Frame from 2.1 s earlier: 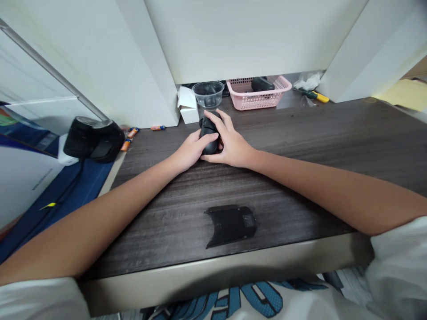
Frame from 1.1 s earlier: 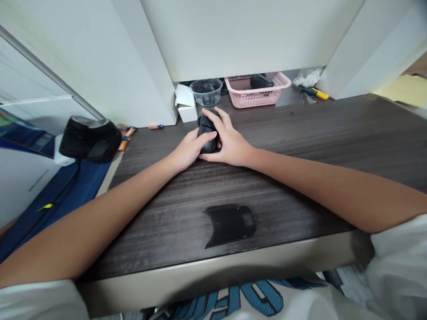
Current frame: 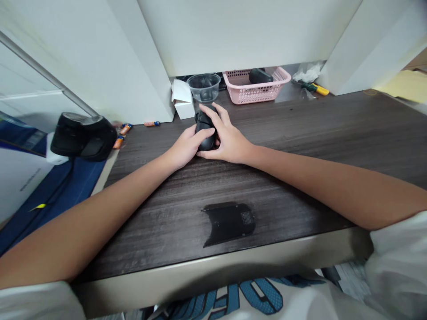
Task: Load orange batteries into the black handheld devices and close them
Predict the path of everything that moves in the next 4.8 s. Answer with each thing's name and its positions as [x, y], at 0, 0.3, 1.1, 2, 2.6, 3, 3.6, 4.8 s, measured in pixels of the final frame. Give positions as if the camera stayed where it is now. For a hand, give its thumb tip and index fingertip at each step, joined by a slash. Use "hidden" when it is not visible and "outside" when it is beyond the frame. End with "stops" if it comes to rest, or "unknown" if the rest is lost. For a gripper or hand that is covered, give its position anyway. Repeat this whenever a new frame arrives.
black wireless mouse: [205, 131] [205, 131] [205, 131] [205, 131] [204, 130] [204, 131] [202, 131] [187, 117]
black mouse battery cover: [206, 143] [206, 143] [206, 143] [206, 143] [205, 143] [201, 139] [196, 137] [197, 166]
left hand: [215, 130]/[216, 134] [215, 129]/[217, 133] [215, 129]/[216, 133] [215, 129]/[217, 133] [215, 128]/[216, 134] [213, 122]/[213, 133] [210, 122]/[211, 124] [191, 110]/[192, 116]
right hand: [201, 156]/[200, 103] [200, 156]/[200, 103] [201, 155]/[200, 104] [201, 155]/[199, 105] [201, 156]/[199, 106] [200, 155]/[198, 109] [199, 157]/[197, 106] [210, 139]/[212, 136]

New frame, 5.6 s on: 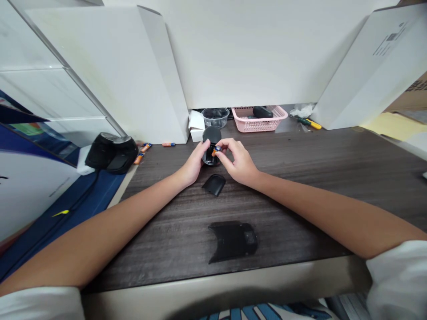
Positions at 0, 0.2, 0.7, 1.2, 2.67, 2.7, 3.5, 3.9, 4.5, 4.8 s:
black wireless mouse: [211, 146] [213, 146] [192, 136] [197, 136] [204, 142] [204, 142] [214, 144] [210, 141] [222, 141] [221, 141]
orange battery: [216, 152] [210, 150] [200, 147] [203, 144] [207, 150] [207, 149] [209, 150] [210, 150] hidden hidden
orange battery: hidden hidden [211, 148] [211, 148] [213, 164] [212, 163] [214, 153] [214, 149] hidden hidden
left hand: [210, 139]/[218, 144] [218, 145]/[219, 148] [200, 134]/[197, 137] [209, 143]/[201, 138] [206, 138]/[207, 142] [206, 138]/[208, 142] [226, 161]/[216, 152] [222, 153]/[217, 144] [221, 158]/[224, 150] [221, 157]/[223, 150]
right hand: [217, 154]/[216, 150] [215, 154]/[217, 152] [219, 157]/[217, 146] [217, 160]/[215, 147] [214, 162]/[206, 156] [213, 161]/[206, 157] [217, 160]/[214, 159] [221, 155]/[221, 134] [219, 148]/[227, 131] [223, 142]/[226, 130]

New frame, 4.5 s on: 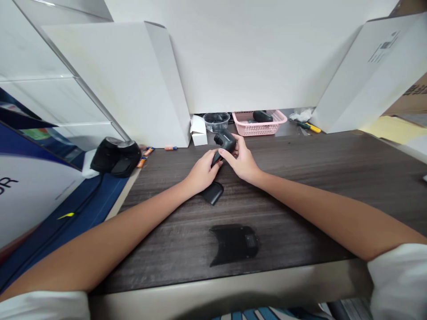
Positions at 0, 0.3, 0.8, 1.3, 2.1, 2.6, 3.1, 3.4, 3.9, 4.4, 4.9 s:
black wireless mouse: [223, 145] [222, 145] [221, 144] [220, 146] [216, 153] [212, 153] [200, 141] [202, 145] [205, 145] [203, 142] [202, 140]
black mouse battery cover: [212, 193] [212, 193] [212, 193] [212, 193] [212, 193] [212, 193] [212, 193] [211, 194] [209, 182] [207, 180] [211, 172]
orange battery: hidden hidden hidden hidden [214, 159] [212, 159] hidden hidden hidden hidden [235, 154]
orange battery: hidden hidden hidden hidden [218, 159] [216, 158] [209, 158] [205, 157] hidden hidden hidden
left hand: [222, 161]/[225, 154] [222, 161]/[224, 154] [224, 160]/[224, 152] [227, 162]/[224, 155] [215, 145]/[222, 156] [216, 144]/[220, 160] [209, 150]/[209, 148] [206, 150]/[208, 150] [207, 153]/[209, 153] [208, 152]/[208, 150] [210, 150]/[208, 147]
right hand: [220, 152]/[228, 136] [224, 147]/[227, 134] [222, 150]/[225, 133] [221, 153]/[224, 131] [218, 157]/[217, 138] [214, 164]/[211, 149] [218, 169]/[210, 163] [211, 187]/[206, 181] [211, 188]/[205, 179] [208, 188]/[203, 173] [209, 179]/[209, 167]

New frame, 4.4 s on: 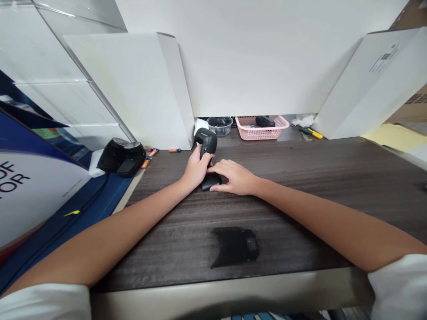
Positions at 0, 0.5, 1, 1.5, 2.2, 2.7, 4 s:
black wireless mouse: [207, 145] [205, 143] [202, 144] [203, 144] [201, 144] [194, 145] [222, 158]
black mouse battery cover: [211, 181] [215, 174] [213, 177] [214, 173] [213, 176] [217, 165] [219, 167]
orange battery: hidden [239, 157] [243, 149] stops
left hand: [211, 155]/[211, 152] [213, 153]/[212, 150] [207, 147]/[209, 148] [210, 148]/[211, 149] [205, 143]/[209, 148] [189, 137]/[206, 147] [222, 156]/[229, 165]
right hand: [211, 190]/[206, 175] [211, 181]/[212, 169] [211, 187]/[209, 174] [213, 179]/[213, 169] [211, 183]/[210, 172] [219, 173]/[219, 162] [213, 178]/[220, 141]

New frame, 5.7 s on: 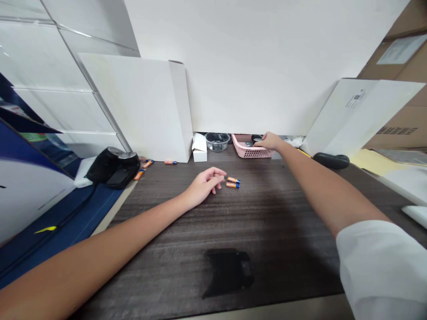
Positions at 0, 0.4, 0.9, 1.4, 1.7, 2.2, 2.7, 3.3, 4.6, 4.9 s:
orange battery: [233, 180] [233, 180] [233, 180] [234, 181] [234, 179] [225, 180] [213, 178] [212, 174] stops
orange battery: [232, 185] [232, 185] [232, 185] [236, 184] [236, 185] [237, 183] [239, 181] [222, 178] [237, 215] [245, 228]
black wireless mouse: [258, 139] [237, 155] [220, 168] [212, 169] [211, 171] [218, 170] [215, 170] stops
black mouse battery cover: hidden [233, 164] [216, 177] [213, 179] [213, 183] [219, 208] stops
left hand: [226, 176]/[226, 177] [228, 178]/[219, 161] [227, 176]/[224, 176] [217, 167]/[217, 169] [216, 168]/[216, 167] [220, 176]/[221, 171] [220, 167]/[221, 171] [217, 174]/[217, 168] stops
right hand: [254, 145]/[262, 139] [234, 150]/[243, 140] [232, 155]/[237, 162] [228, 182]/[233, 180] [231, 187]/[234, 184] [224, 182]/[220, 181] [230, 175]/[226, 165] [230, 181]/[236, 186] [236, 202]/[233, 194] [236, 222]/[239, 211]

